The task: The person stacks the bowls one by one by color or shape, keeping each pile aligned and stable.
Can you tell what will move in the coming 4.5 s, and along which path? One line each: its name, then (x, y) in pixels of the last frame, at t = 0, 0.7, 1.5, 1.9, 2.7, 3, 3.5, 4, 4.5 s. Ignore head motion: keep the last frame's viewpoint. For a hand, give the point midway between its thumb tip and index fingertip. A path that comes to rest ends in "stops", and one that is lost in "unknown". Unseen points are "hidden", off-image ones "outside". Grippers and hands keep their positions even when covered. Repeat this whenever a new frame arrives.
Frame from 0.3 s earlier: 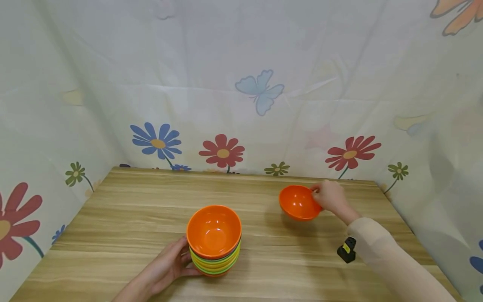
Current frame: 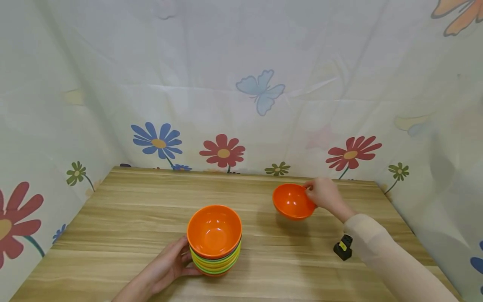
orange plastic bowl: (294, 202) (276, 195) (259, 188) (247, 189) (228, 199) (221, 210) (216, 221) (215, 225) (214, 226)
right hand: (307, 188) (288, 180) (271, 171) (260, 169) (241, 177) (234, 185) (228, 194) (226, 198) (225, 199)

